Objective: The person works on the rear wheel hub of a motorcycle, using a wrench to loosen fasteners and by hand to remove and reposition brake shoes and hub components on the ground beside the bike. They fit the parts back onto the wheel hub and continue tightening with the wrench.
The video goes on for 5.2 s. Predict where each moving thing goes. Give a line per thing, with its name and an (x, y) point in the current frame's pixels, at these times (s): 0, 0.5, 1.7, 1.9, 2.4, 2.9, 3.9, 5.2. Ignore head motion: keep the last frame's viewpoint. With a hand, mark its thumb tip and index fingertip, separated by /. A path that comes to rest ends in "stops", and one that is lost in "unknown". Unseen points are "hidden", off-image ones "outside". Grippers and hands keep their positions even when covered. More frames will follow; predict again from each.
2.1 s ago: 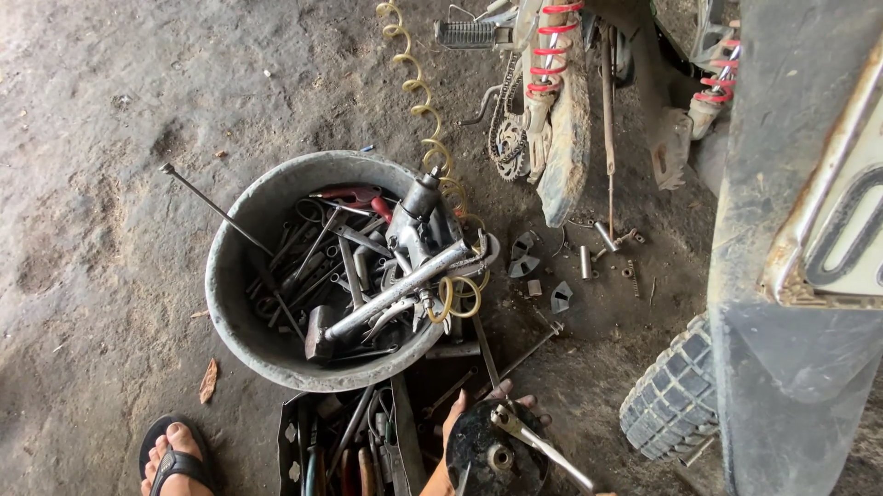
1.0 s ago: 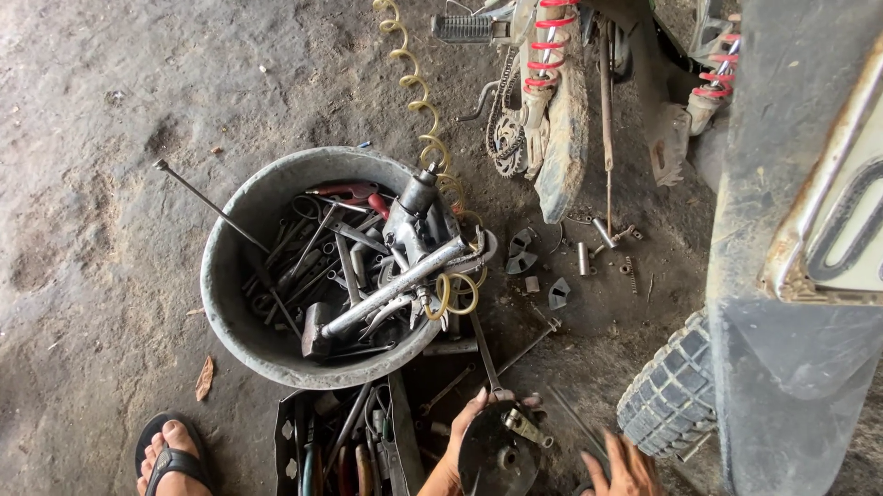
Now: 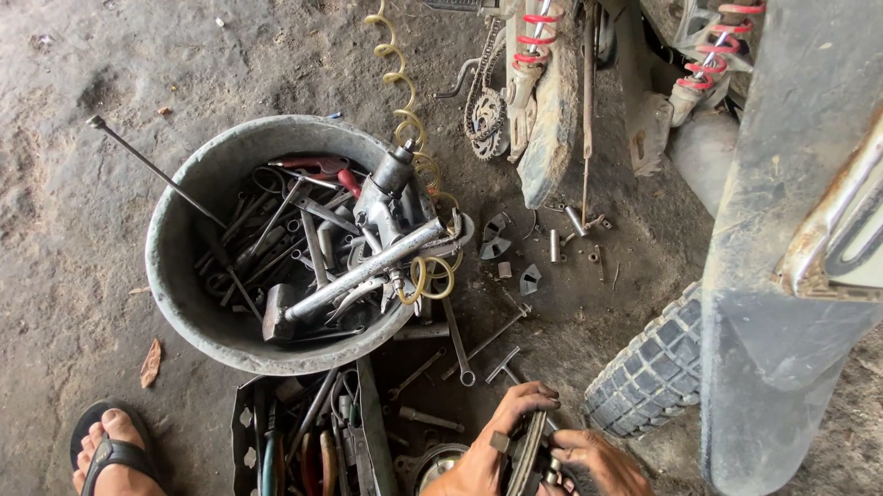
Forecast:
dark round brake backing plate: (527, 456) (519, 450) (518, 443) (509, 440) (511, 439) (508, 436) (486, 426) (478, 422)
left hand: (545, 479)/(553, 404) (524, 493)/(532, 390) (543, 410)/(537, 394) (517, 464)/(521, 379) (511, 474)/(514, 384) (506, 473)/(509, 378) (501, 468)/(486, 365) (495, 465)/(484, 361)
right hand: (555, 478)/(567, 454) (562, 470)/(578, 455) (539, 471)/(545, 447) (543, 470)/(544, 446) (543, 473)/(546, 447) (541, 469)/(580, 405) (571, 465)/(579, 417) (547, 484)/(536, 427)

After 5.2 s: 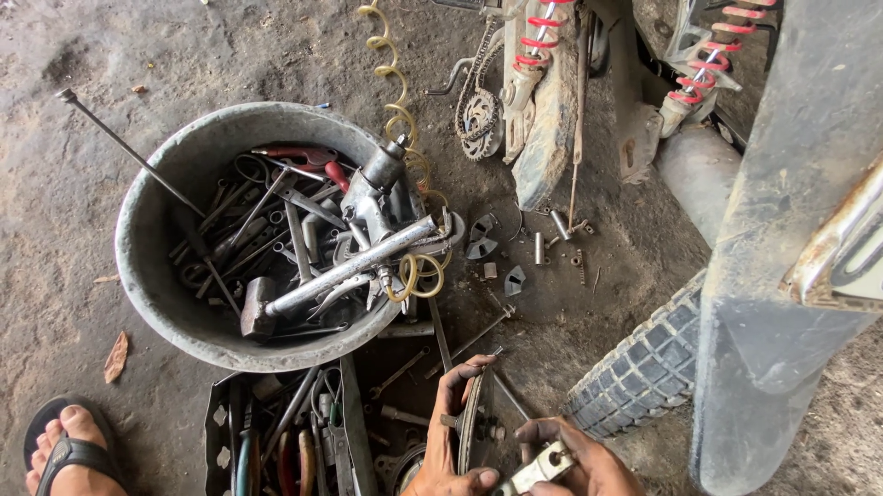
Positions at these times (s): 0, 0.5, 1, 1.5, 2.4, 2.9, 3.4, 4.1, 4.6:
dark round brake backing plate: (472, 424) (472, 425) (475, 422) (471, 424) (491, 434) (490, 440) (495, 441) stops
short metal brake arm lever: (535, 471) (553, 468) (554, 463) (514, 441) (444, 404) stops
left hand: (491, 468)/(477, 363) (494, 470)/(476, 366) (490, 470)/(475, 363) (485, 470)/(474, 362) (484, 472)/(500, 378) (488, 475)/(508, 383) (497, 481)/(507, 384) (507, 474)/(501, 381) (511, 480)/(500, 381)
right hand: (534, 486)/(523, 429) (533, 473)/(541, 455) (538, 462)/(541, 443) (511, 435)/(523, 394) (503, 446)/(511, 425) (520, 483)/(507, 460) (526, 468)/(539, 447) (524, 466)/(531, 443) (527, 463)/(538, 444)

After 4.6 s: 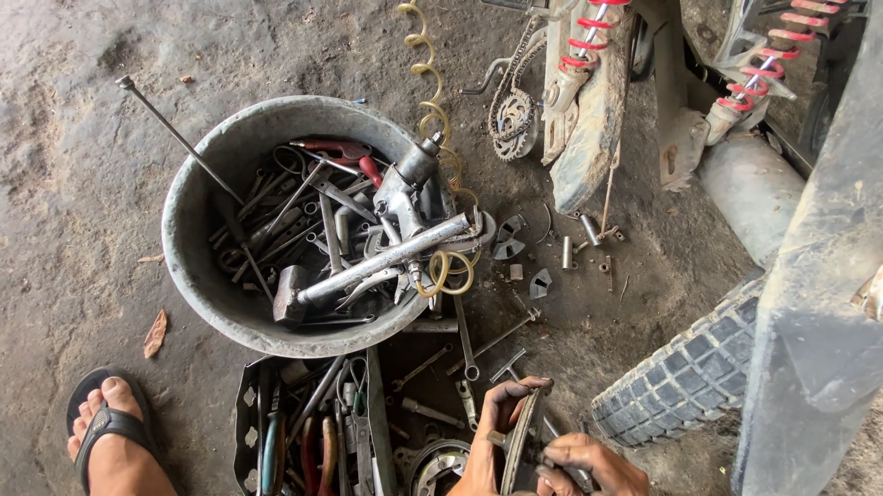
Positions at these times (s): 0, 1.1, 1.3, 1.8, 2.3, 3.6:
dark round brake backing plate: (523, 442) (485, 386) (486, 385) (542, 420) stops
pair of curved brake shoes: (441, 470) (441, 470) (441, 470) (439, 451) (486, 452) (453, 436)
silver-rimmed ribbed brake backing plate: (433, 473) (433, 473) (433, 473) (443, 457) (529, 463) outside
left hand: (535, 483)/(522, 383) (499, 440)/(515, 348) (493, 436)/(517, 349) (449, 460)/(440, 441) (474, 463)/(466, 421) (455, 454)/(437, 409)
right hand: (544, 467)/(556, 449) (499, 455)/(498, 450) (490, 460)/(489, 460) (481, 428)/(471, 425) (529, 477)/(490, 456) (531, 456)/(487, 460)

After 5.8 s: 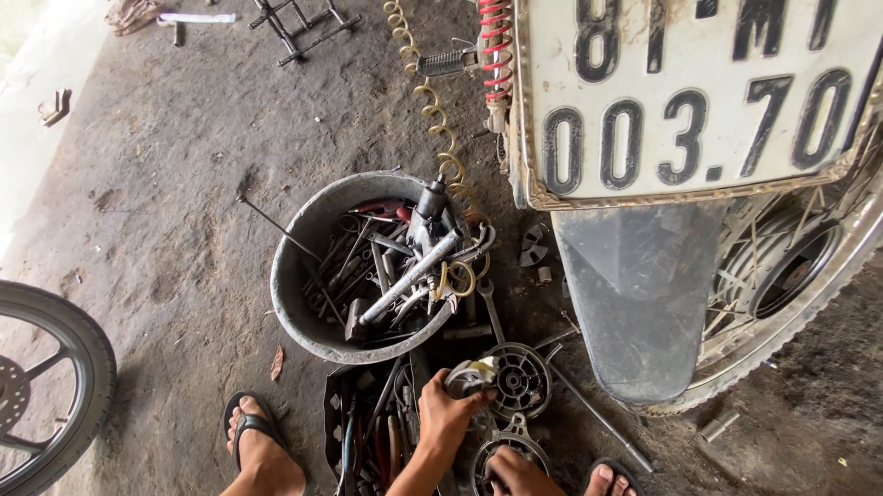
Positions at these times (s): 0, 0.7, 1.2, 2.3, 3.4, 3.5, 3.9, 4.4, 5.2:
pair of curved brake shoes: (470, 379) (529, 406) (531, 403) (529, 405) (527, 390) (527, 391) (529, 390) (525, 392) (537, 410)
left hand: (491, 397)/(470, 379) (526, 397)/(514, 384) (525, 389)/(521, 383) (523, 390)/(515, 379) (515, 375)/(520, 375) (516, 375)/(521, 375) (525, 381)/(526, 373) (531, 425)/(520, 373) (531, 424)/(525, 387)

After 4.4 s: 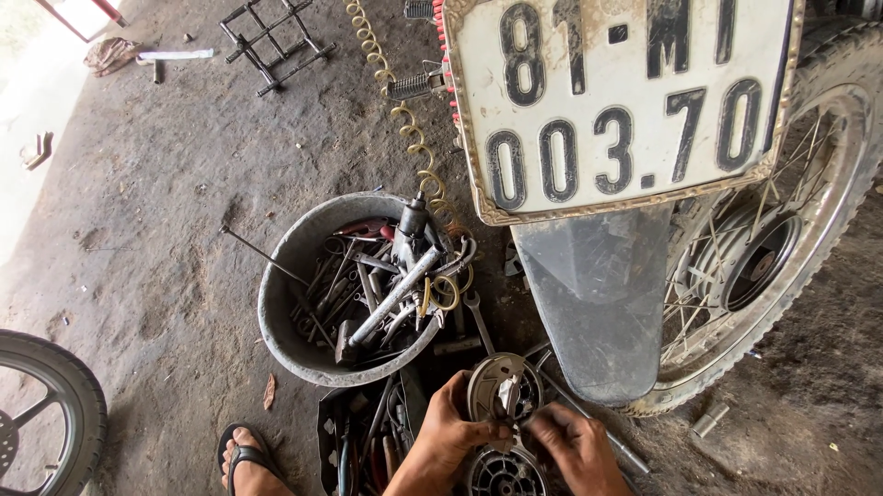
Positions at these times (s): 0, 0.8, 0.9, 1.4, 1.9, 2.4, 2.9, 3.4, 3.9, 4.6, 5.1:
pair of curved brake shoes: (505, 400) (520, 417) (521, 418) (527, 420) (531, 434) (504, 407) (504, 429) (523, 435) (536, 437) (534, 446) (524, 444)
left hand: (506, 432)/(496, 381) (510, 431)/(505, 395) (511, 431)/(504, 396) (526, 442)/(509, 403) (524, 448)/(513, 402) (496, 435)/(484, 386) (482, 440)/(477, 429) (492, 469)/(487, 457) (502, 481)/(498, 470) (494, 424)/(521, 416) (517, 425)/(516, 419)
right hand: (539, 421)/(541, 419) (541, 401)/(546, 404) (544, 402)/(545, 412) (541, 401)/(550, 405) (548, 398)/(540, 405) (524, 430)/(527, 393) (531, 454)/(524, 402) (541, 423)/(532, 385) (524, 419)/(522, 409) (539, 423)/(544, 417) (554, 409)/(548, 412)

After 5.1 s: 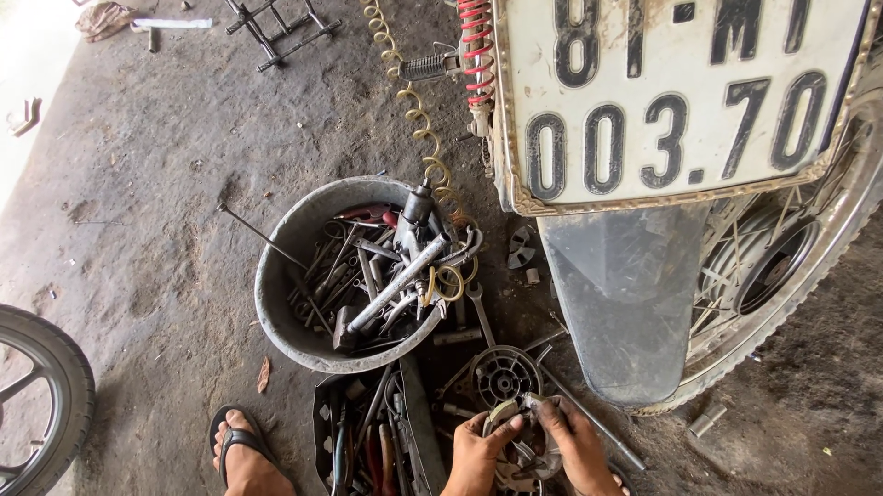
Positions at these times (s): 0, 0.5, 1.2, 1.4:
right hand: (554, 404)/(546, 406) (557, 409)/(563, 400) (556, 410)/(559, 406) (555, 414)/(558, 408)

